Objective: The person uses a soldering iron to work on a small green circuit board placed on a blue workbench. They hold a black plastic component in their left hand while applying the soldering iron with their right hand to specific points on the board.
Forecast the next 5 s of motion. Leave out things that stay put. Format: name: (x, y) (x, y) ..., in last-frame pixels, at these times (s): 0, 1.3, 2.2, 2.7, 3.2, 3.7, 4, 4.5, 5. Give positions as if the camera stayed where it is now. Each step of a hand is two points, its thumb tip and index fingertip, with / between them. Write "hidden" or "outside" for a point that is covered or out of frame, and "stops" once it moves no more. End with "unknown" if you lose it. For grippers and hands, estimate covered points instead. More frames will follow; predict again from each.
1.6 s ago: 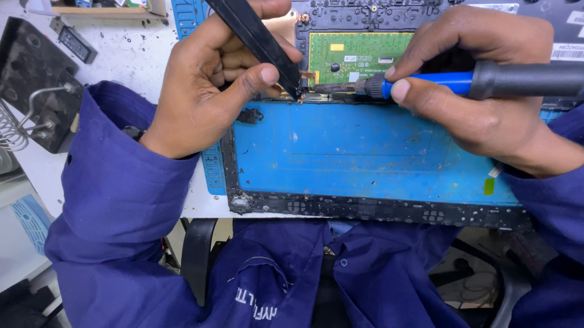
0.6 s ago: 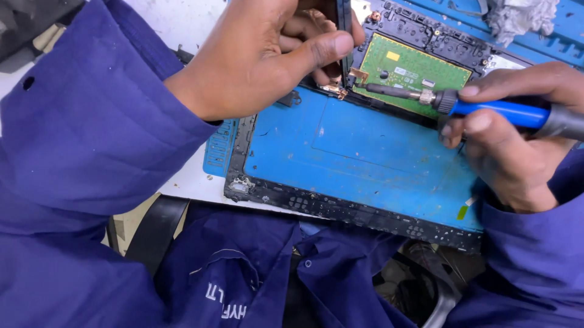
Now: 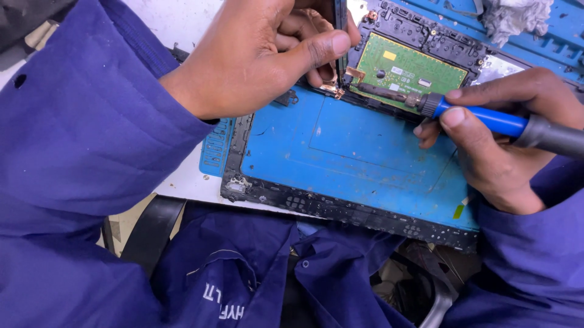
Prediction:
blue and grey soldering iron: (506, 125) (500, 124) (500, 124) (513, 125) (511, 126) (521, 125) stops
black plastic strip: (340, 23) (340, 22) (341, 22) (341, 20) (342, 19) outside (506, 131) (465, 100) (474, 105)
left hand: (343, 44)/(352, 8) (344, 45)/(350, 18) (347, 47)/(351, 14) (344, 45)/outside (352, 46)/(354, 15) outside/(372, 1) (502, 119)/outside (424, 111)/(473, 107) (443, 113)/(521, 81)
right hand: (442, 107)/(457, 95) (435, 105)/(457, 101) (434, 107)/(454, 98) (442, 108)/(443, 92) (438, 110)/(438, 91) (477, 122)/(465, 98) (478, 119)/(475, 102) (477, 107)/(476, 94) (475, 106)/(474, 97)

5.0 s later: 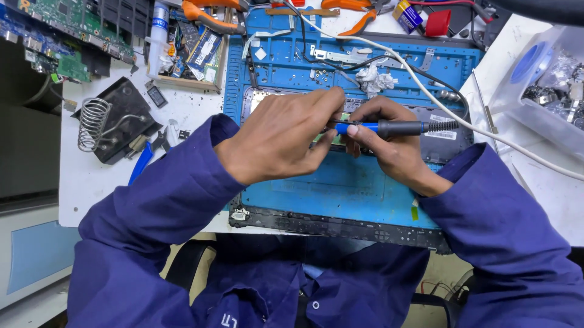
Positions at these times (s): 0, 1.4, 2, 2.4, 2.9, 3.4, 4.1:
blue and grey soldering iron: (375, 129) (376, 130) (378, 131) (373, 132) (377, 134) (382, 132) (370, 143)
black plastic strip: (336, 123) (338, 125) (338, 126) (338, 125) (337, 123) (340, 128) (268, 124)
left hand: (328, 131)/(344, 108) (328, 136)/(347, 112) (324, 133)/(347, 107) (321, 132)/(346, 108) (305, 134)/(328, 117) (314, 134)/(337, 114) (281, 109)/(269, 111)
right hand: (348, 126)/(348, 123) (347, 128)/(347, 121) (349, 128)/(347, 123) (345, 131)/(346, 127) (349, 131)/(350, 129) (353, 130)/(350, 124) (335, 143)/(339, 139)

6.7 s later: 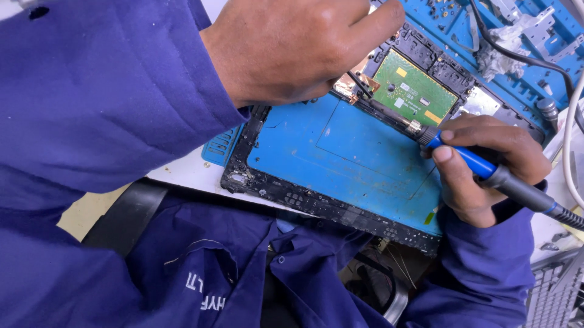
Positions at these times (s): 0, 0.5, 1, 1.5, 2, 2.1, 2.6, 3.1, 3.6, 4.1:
left hand: (343, 20)/(370, 18) (336, 31)/(388, 11) stops
right hand: (440, 146)/(455, 138) (438, 140)/(451, 135) (438, 141)/(449, 134) (435, 143)/(445, 135) (432, 144)/(443, 138) (432, 145)/(443, 138) (433, 144)/(444, 137) (432, 144)/(442, 139) (434, 143)/(447, 137) (436, 142)/(449, 136)

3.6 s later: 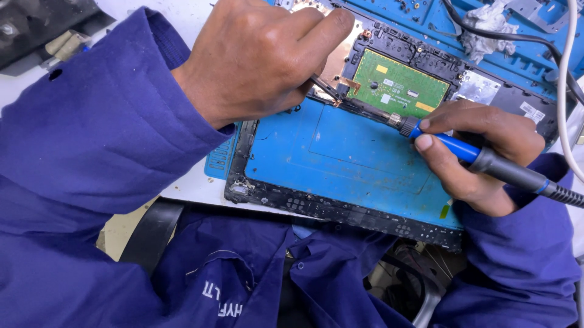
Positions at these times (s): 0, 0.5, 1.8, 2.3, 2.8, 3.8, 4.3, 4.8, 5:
right hand: (419, 136)/(431, 128) (421, 134)/(433, 127) (420, 133)/(432, 124) (424, 132)/(436, 124) (422, 132)/(435, 124) (428, 125)/(431, 123) stops

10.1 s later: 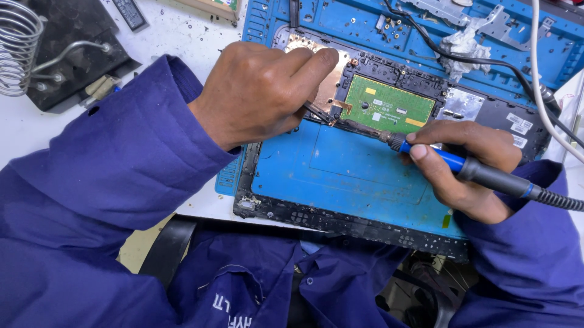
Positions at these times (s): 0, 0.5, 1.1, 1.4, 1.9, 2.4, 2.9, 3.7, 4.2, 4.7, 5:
blue and grey soldering iron: (457, 164) (457, 162) (457, 161) (478, 157) (481, 154) (479, 152) (482, 138) (474, 152) (467, 152) (464, 157) (461, 160)
black plastic strip: (309, 107) (309, 106) (308, 107) (271, 65) (295, 62) (308, 69) (310, 56) (326, 58) (328, 60) stops
left hand: (295, 74)/(329, 58) (293, 72)/(328, 57) (302, 76)/(331, 60) (309, 68)/(330, 80) (311, 46)/(316, 69) (316, 105)/(330, 77) (330, 90)/(344, 49) (332, 90)/(353, 21) (331, 94)/(357, 28) (332, 96)/(355, 60) (333, 97)/(355, 63)
right hand: (413, 146)/(416, 142) (414, 142)/(417, 138) (415, 140)/(417, 137) (431, 138)/(430, 131) (433, 137)/(431, 131) (426, 135)/(431, 128) (437, 124)/(438, 114) (428, 138)/(432, 132) (421, 140)/(423, 133) (418, 146)/(418, 139) (414, 150)/(416, 143)

